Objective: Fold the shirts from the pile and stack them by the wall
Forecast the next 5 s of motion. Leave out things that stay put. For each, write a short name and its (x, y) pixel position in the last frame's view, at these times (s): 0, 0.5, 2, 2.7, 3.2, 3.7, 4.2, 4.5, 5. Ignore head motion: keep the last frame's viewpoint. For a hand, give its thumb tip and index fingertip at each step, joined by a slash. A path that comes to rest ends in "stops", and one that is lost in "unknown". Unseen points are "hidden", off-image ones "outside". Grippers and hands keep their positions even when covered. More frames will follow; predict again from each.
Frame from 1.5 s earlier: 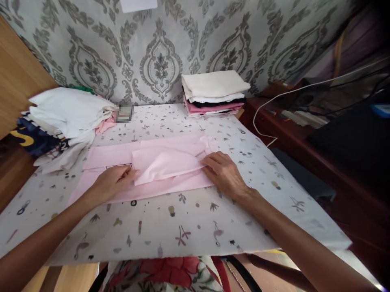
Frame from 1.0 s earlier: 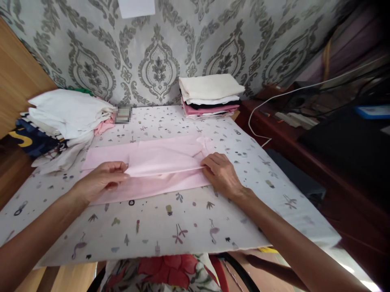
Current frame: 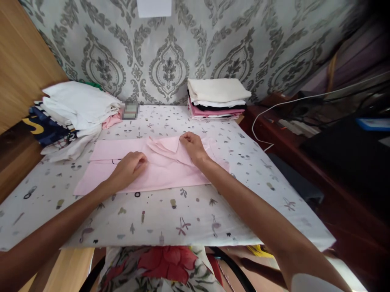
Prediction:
left hand: (146, 163)/(146, 165) (156, 165)/(158, 164) (151, 182)/(148, 170) (145, 172)/(144, 158) (149, 173)/(145, 158) (153, 173)/(149, 164) (148, 161)/(142, 156) (146, 160)/(142, 155) (148, 158)/(149, 151)
right hand: (180, 138)/(182, 140) (197, 126)/(201, 133) (221, 167)/(214, 166) (221, 168)/(214, 168) (217, 164)/(213, 165) (217, 163)/(213, 163) (216, 162)/(212, 159) (218, 161)/(213, 160) (215, 164)/(210, 159)

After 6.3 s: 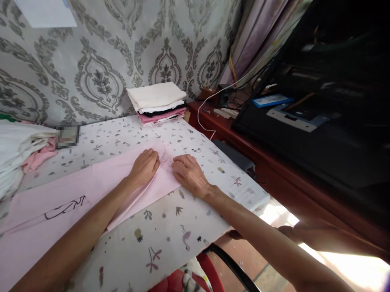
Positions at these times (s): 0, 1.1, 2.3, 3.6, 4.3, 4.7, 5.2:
light pink T-shirt: (102, 191) (97, 196) (112, 193) (105, 194) (129, 183) stops
left hand: (157, 160)/(159, 163) (143, 168)/(147, 162) (129, 174)/(127, 158) (17, 207)/(13, 206) (111, 162)/(104, 162) (104, 167)/(107, 162) (98, 166)/(108, 160)
right hand: (175, 170)/(168, 168) (162, 173)/(154, 172) (150, 170)/(149, 157) outside (103, 213)/(103, 207) (106, 207)/(102, 210) (124, 174)/(119, 174)

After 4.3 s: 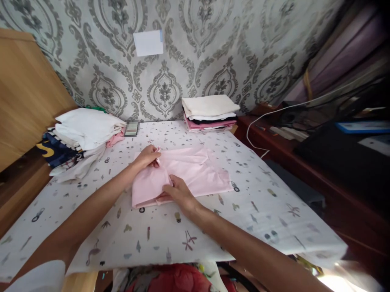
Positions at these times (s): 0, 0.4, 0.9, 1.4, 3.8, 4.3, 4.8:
light pink T-shirt: (178, 174) (177, 173) (174, 175) (174, 178) (203, 170) stops
left hand: (164, 153)/(159, 152) (161, 156)/(162, 153) (157, 154)/(163, 151) (159, 156)/(162, 157) (200, 154)/(197, 145) (209, 151)/(204, 144) (212, 158)/(206, 149)
right hand: (161, 188)/(161, 183) (161, 185)/(158, 186) (174, 166)/(169, 164) (170, 164)/(167, 165) unknown

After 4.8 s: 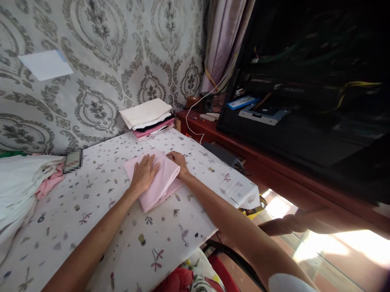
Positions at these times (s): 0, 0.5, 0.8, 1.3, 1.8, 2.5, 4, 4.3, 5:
light pink T-shirt: (156, 178) (154, 172) (155, 172) (153, 172) (156, 181) (152, 182) (137, 151) (140, 102) (141, 109)
left hand: (158, 164)/(154, 156) (171, 184)/(166, 169) (157, 189)/(164, 172) (162, 184)/(161, 170) (147, 171)/(142, 161) (125, 169)/(124, 166) unknown

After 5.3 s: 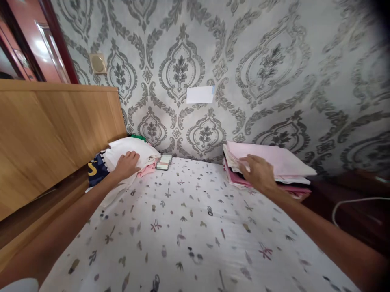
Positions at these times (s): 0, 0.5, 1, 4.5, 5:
white FILA T-shirt: (130, 152) (141, 161) (165, 224) (198, 256) (193, 254)
left hand: (138, 166)/(139, 161) (134, 138)/(132, 140) (157, 162)/(158, 148) (98, 269)/(101, 252) (142, 185)/(143, 183)
right hand: (241, 164)/(239, 160) (169, 190)/(176, 164) (184, 260)/(175, 235) outside (289, 236)/(289, 241)

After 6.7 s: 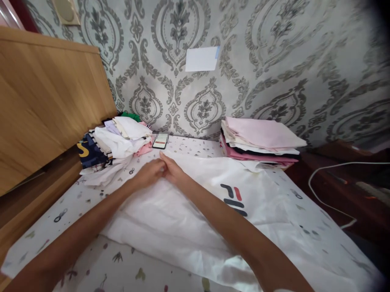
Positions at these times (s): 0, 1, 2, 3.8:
white FILA T-shirt: (202, 213) (194, 214) (195, 211) (202, 222)
left hand: (158, 170)/(162, 169) (117, 187)/(121, 181) (144, 143)/(142, 138) (116, 245)/(131, 230)
right hand: (157, 153)/(159, 158) (150, 161)/(147, 161) (190, 176)/(187, 168) outside

